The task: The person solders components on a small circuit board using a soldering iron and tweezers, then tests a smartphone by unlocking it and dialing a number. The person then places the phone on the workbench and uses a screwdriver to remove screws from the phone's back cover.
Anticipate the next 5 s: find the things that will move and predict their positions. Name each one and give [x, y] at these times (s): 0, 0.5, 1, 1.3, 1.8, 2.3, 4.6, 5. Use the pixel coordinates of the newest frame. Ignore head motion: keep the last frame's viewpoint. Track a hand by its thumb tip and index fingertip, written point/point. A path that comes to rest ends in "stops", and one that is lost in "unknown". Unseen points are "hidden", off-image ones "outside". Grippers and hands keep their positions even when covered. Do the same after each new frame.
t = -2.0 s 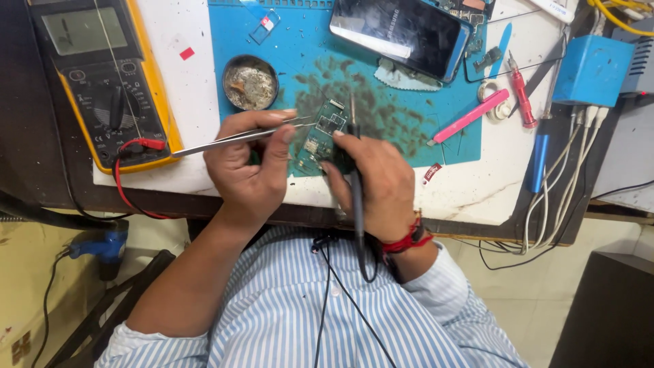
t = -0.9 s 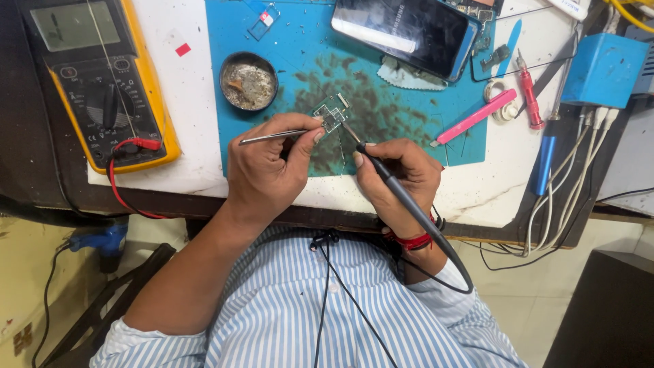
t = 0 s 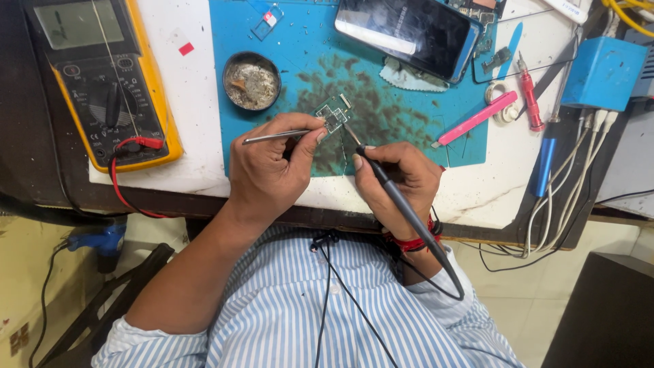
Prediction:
metal tweezers: [283, 135] [283, 133] [283, 133] [283, 133] [283, 132] [282, 132] [208, 280] [255, 222]
small green circuit board: [327, 119] [328, 117] [328, 117] [329, 116] [329, 115] [329, 115] hidden [311, 126]
left hand: [322, 129]/[318, 121] [322, 129]/[318, 122] [322, 128]/[318, 123] [322, 128]/[318, 121] [323, 128]/[319, 121] [322, 128]/[317, 121] [255, 266]/[247, 251] [281, 226]/[271, 209]

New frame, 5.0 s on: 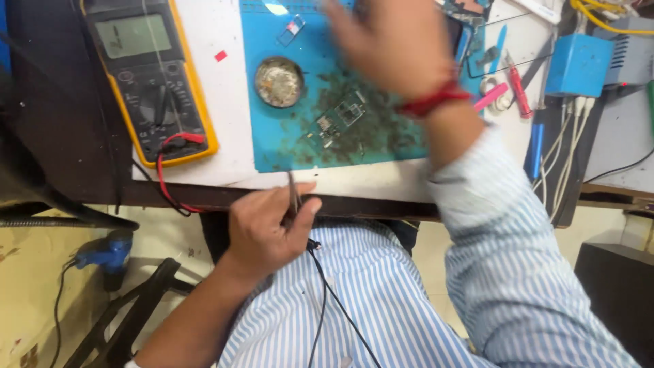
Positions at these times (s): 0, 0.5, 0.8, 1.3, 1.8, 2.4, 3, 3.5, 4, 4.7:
metal tweezers: [293, 196] [311, 22] [290, 50] stops
black smartphone: [458, 39] [417, 41] [415, 44] [406, 54] [412, 54] [404, 63] [401, 68] [406, 103] [417, 94] [367, 78]
left hand: [317, 199]/[309, 183] [320, 36]/[295, 23] [343, 101]/[328, 80] [356, 185]/[353, 172] [355, 182]/[350, 174] [354, 184]/[350, 176] [353, 182]/[349, 175] [357, 143]/[312, 74] [348, 83]/[384, 66] [320, 33]/[370, 36]
right hand: [326, 12]/outside [417, 66]/[440, 29] [413, 70]/[437, 28] [404, 81]/[426, 29] [407, 84]/[435, 36] [397, 89]/[430, 35] [401, 84]/[408, 74] [418, 116]/[415, 99] [428, 107]/[426, 95] [364, 109]/[407, 24]

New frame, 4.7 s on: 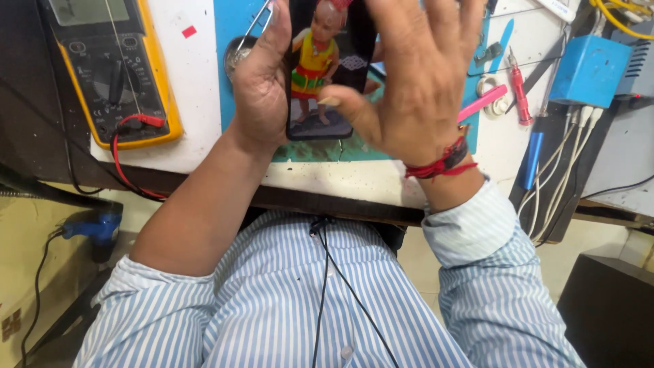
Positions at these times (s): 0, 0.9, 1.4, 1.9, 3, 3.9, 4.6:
black smartphone: [327, 56] [313, 48] [304, 44] [299, 44] [308, 50] stops
left hand: [276, 0]/[337, 7] outside/[316, 17] outside/[304, 15] outside/[304, 6] [248, 2]/[309, 14] [250, 5]/[313, 16] [258, 4]/[321, 8]
right hand: [326, 93]/outside [315, 145]/[318, 95] [332, 152]/[368, 105] [310, 161]/[327, 108] [356, 75]/outside [325, 104]/[361, 25] [362, 69]/[402, 3]

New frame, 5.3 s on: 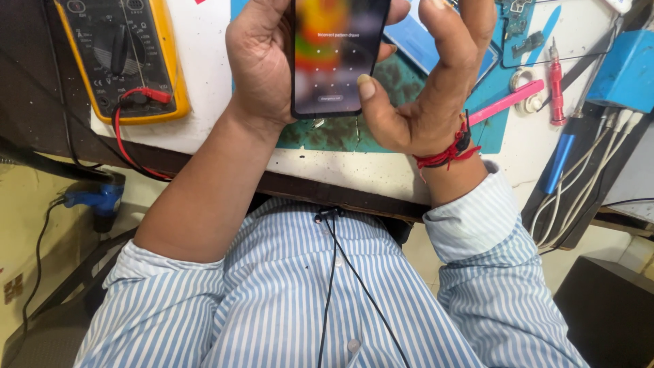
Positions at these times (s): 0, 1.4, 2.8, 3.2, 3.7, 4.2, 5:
small green circuit board: hidden hidden hidden hidden [331, 90] [317, 69] [291, 32]
black smartphone: [335, 37] [334, 35] [334, 26] [362, 59] [449, 143] [368, 105] [343, 114]
left hand: outside outside outside [311, 25]/[384, 22] [329, 118]/[315, 70] unknown
right hand: [369, 84]/[431, 11] [327, 106]/[351, 81] [318, 177]/[343, 152] [388, 146]/[389, 121] [482, 169]/[484, 151] [394, 140]/[394, 117] [340, 129]/[348, 121]

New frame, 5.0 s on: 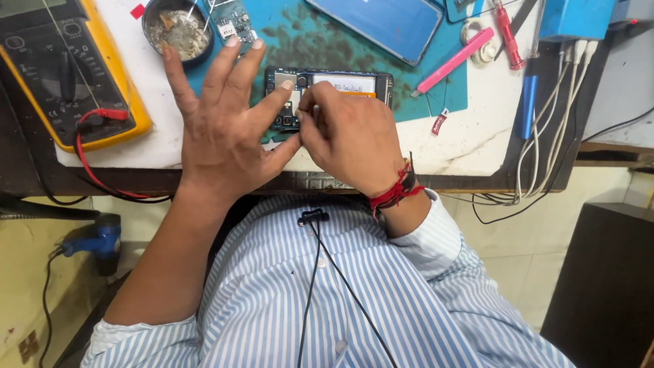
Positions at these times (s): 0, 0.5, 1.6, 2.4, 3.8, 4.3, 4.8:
red screwdriver: [507, 34] [507, 34] [507, 34] hidden [473, 70] [428, 83] [416, 94]
left hand: [298, 134]/[284, 93] [300, 135]/[283, 92] [302, 133]/[270, 62] [302, 134]/[275, 67] [292, 135]/[275, 80] [293, 135]/[273, 78] [292, 135]/[272, 75]
right hand: [302, 116]/[309, 106] [305, 111]/[308, 102] [299, 98]/[302, 84] outside/[496, 9] [496, 65]/[547, 35] [436, 84]/[468, 67] [413, 101]/[438, 84]

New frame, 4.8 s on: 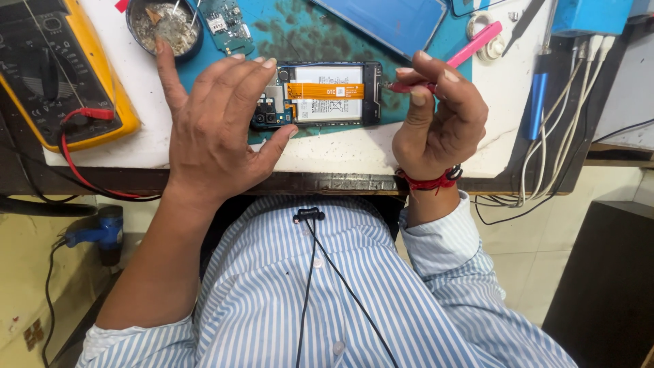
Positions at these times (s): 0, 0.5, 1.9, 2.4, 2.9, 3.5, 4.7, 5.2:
black smartphone: [316, 94] [316, 94] [316, 94] [316, 94] [316, 94] [316, 94] [328, 91] [342, 73]
red screwdriver: [421, 87] [416, 88] [412, 73] [417, 66] [420, 62] [417, 81] [405, 81] [427, 118]
left hand: [291, 130]/[268, 68] [290, 129]/[265, 69] [295, 133]/[261, 57] [295, 133]/[258, 58] [297, 132]/[263, 55] [338, 122]/[328, 43] [336, 131]/[337, 54] [344, 101]/[335, 53]
right hand: [417, 95]/[444, 77] [416, 92]/[448, 78] [414, 73]/[422, 45] [419, 76]/[430, 44] [422, 68]/[457, 36] [379, 111]/[400, 36] [386, 113]/[381, 67] [412, 103]/[396, 77]

